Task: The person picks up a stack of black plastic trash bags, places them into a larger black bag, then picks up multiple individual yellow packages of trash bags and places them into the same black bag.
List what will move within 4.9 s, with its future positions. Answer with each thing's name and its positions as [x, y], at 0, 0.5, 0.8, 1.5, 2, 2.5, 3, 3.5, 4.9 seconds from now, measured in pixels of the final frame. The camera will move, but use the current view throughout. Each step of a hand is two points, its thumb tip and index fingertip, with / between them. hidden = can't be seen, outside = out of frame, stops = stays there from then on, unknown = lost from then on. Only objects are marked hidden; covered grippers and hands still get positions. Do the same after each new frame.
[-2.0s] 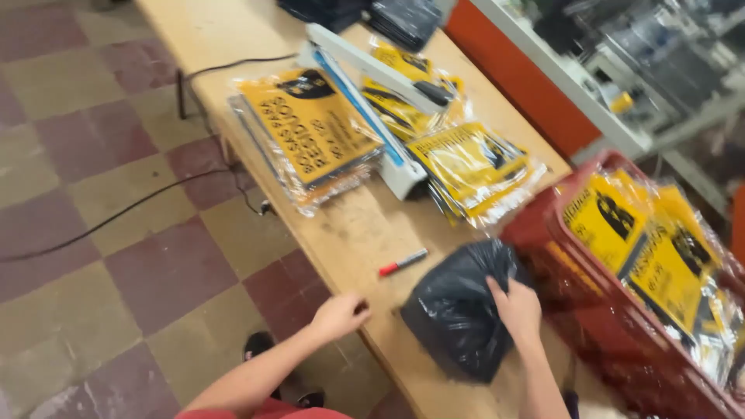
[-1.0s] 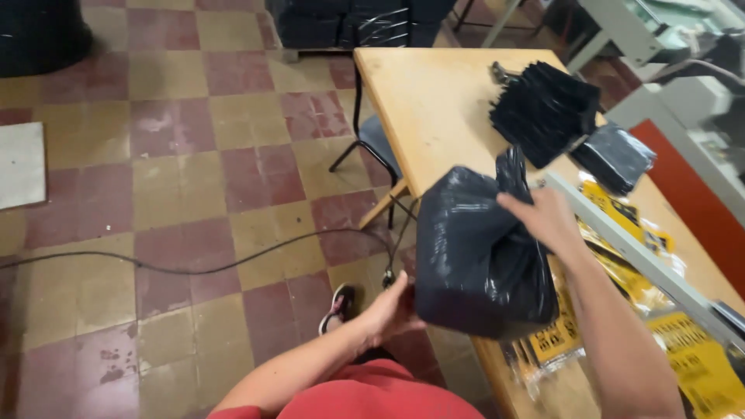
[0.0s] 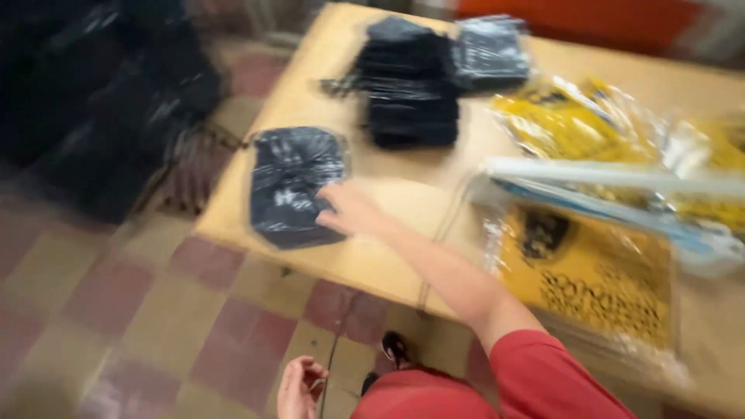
filled black plastic bundle: [298, 186] [396, 206] hidden hidden hidden hidden hidden hidden hidden
marker with red cap: outside outside outside outside outside outside outside [715, 283] [742, 306]
left hand: [297, 363]/[308, 362] [522, 357]/[523, 360] outside outside outside outside outside outside outside
right hand: [320, 218]/[319, 198] outside outside outside outside outside outside outside outside

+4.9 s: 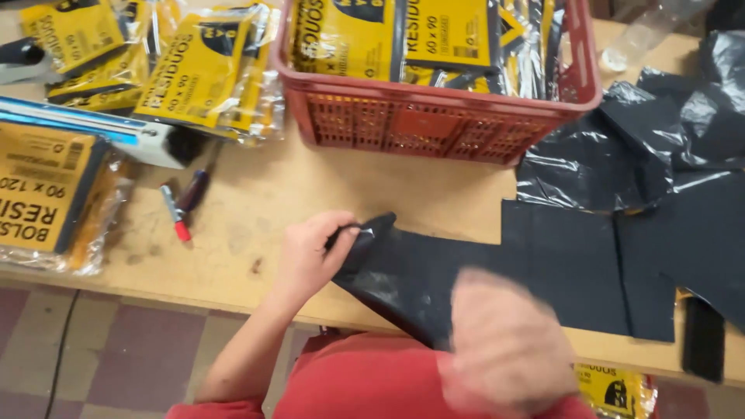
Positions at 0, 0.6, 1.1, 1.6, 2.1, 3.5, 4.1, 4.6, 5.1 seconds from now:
black plastic bag: [407, 274] [334, 291] [298, 291] [300, 289] [300, 269] [296, 276] [260, 282] [312, 259] [404, 238]
left hand: [354, 231]/[355, 226] [262, 258]/[259, 253] [228, 261]/[217, 245] [201, 314]/[210, 311] [210, 275]/[218, 262] [234, 264]/[250, 261] [241, 274]/[224, 264] [257, 205]/[218, 197] [278, 170]/[291, 173]
right hand: [417, 310]/[431, 307] [304, 249]/[302, 244] [278, 256]/[285, 247] [278, 230]/[300, 233] [319, 190]/[325, 195] [297, 209]/[285, 209] [271, 343]/[261, 289] [380, 314]/[379, 285] [476, 248]/[455, 229]

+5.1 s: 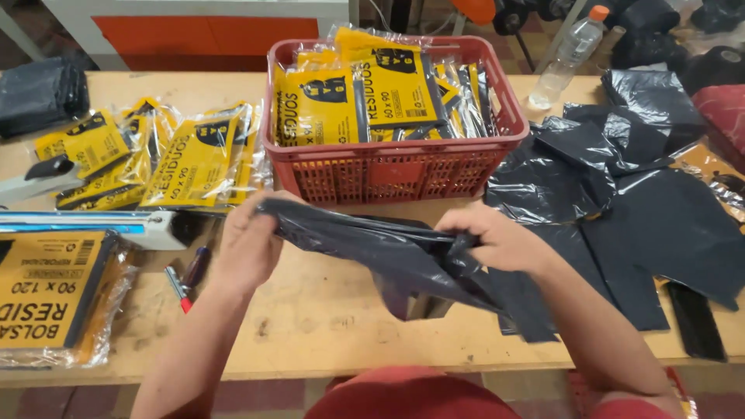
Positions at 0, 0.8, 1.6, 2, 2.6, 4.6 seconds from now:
black plastic bag: [398, 256] [416, 249] [381, 245] [377, 265] [403, 292] [362, 300]
left hand: [286, 210]/[297, 211] [405, 243]/[394, 220] [271, 213]/[280, 202] [258, 256]/[267, 249] [352, 277]/[351, 255] [318, 324]/[306, 321]
right hand: [459, 251]/[438, 239] [468, 193]/[462, 207] [499, 242]/[496, 231] [491, 193]/[485, 199] [451, 270]/[446, 260] [413, 299]/[420, 297]

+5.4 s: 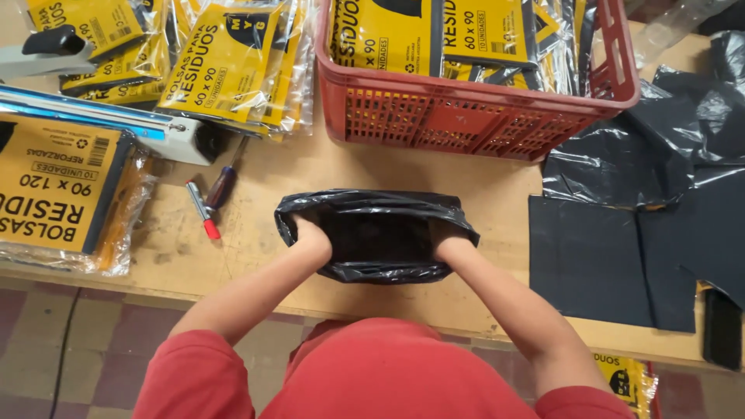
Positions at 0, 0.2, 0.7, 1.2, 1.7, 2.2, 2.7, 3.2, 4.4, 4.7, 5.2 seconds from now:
black plastic bag: [377, 236] [375, 245] [377, 219] [324, 193] [306, 179] stops
bunch of yellow trash bag packages: [485, 23] [485, 23] [485, 23] [485, 23] [485, 23] [486, 1] outside [610, 153] [481, 261] stops
left hand: [336, 245]/[324, 232] [338, 240]/[333, 232] [360, 229]/[345, 217] [327, 233]/[340, 216] [392, 203]/[387, 180] [483, 105]/[475, 98] [473, 67]/[465, 54] [525, 165]/[523, 165] [428, 199]/[418, 204] [424, 198]/[414, 202] [424, 205]/[418, 203]
right hand: [426, 237]/[427, 218] [413, 246]/[406, 227] [423, 248]/[427, 215] [374, 197]/[379, 188] [440, 11]/[463, 17] outside/[537, 1] outside [619, 180]/[632, 168] [538, 240]/[537, 243] [582, 192]/[588, 186] [591, 181]/[596, 179]

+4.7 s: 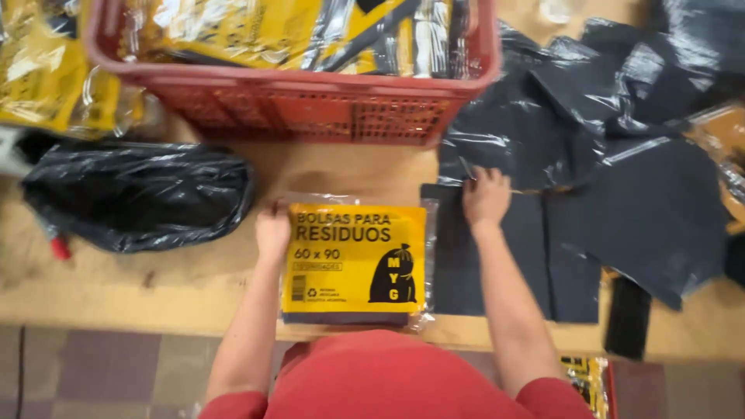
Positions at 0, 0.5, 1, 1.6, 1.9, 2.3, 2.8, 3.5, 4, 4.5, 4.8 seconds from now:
bunch of yellow trash bag packages: [355, 261] [363, 262] [356, 264] [354, 262] [355, 262] [355, 260] [358, 261] [358, 250] [344, 236] stops
bunch of yellow trash bag packages: [233, 29] [233, 29] [233, 29] [233, 29] [233, 29] [233, 29] [233, 29] [233, 29] outside outside outside
left hand: [283, 202]/[282, 205] [295, 206]/[293, 204] [293, 207]/[296, 203] [289, 208]/[295, 204] [291, 209]/[295, 207] [297, 208]/[295, 205] [300, 202]/[294, 204] [294, 211]/[295, 208] [270, 101]/[253, 94] [325, 48]/[308, 36] [224, 27]/[174, 31]
right hand: [468, 182]/[474, 175] [482, 168]/[485, 166] [330, 215]/[328, 207] [300, 218]/[306, 199] [296, 217]/[304, 209] [332, 213]/[336, 210] [440, 174]/[446, 170] outside outside outside outside

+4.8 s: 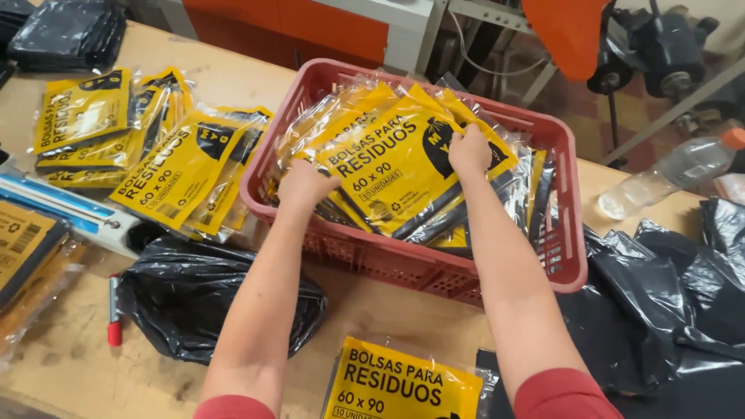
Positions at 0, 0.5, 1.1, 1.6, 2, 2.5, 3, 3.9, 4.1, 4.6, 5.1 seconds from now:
bunch of yellow trash bag packages: [396, 166] [427, 162] outside outside outside outside outside outside outside outside outside
small metal pin: hidden hidden hidden [504, 349] [504, 349] [504, 349] [504, 349] [504, 349] [502, 332] [507, 324] [357, 348]
left hand: [349, 184]/[305, 176] [398, 135]/[399, 113] [332, 390]/[341, 353] [351, 412]/[340, 401] [363, 389]/[349, 367] [361, 337]/[355, 342] [354, 329]/[354, 326] [347, 339]/[350, 337] stops
right hand: [455, 133]/[462, 135] [449, 162]/[457, 151] outside outside [484, 413]/outside [471, 399]/[473, 400] [478, 400]/[480, 399] [510, 349]/[518, 338] [508, 332]/[516, 331] [507, 335]/[510, 326] [360, 350]/[359, 346]

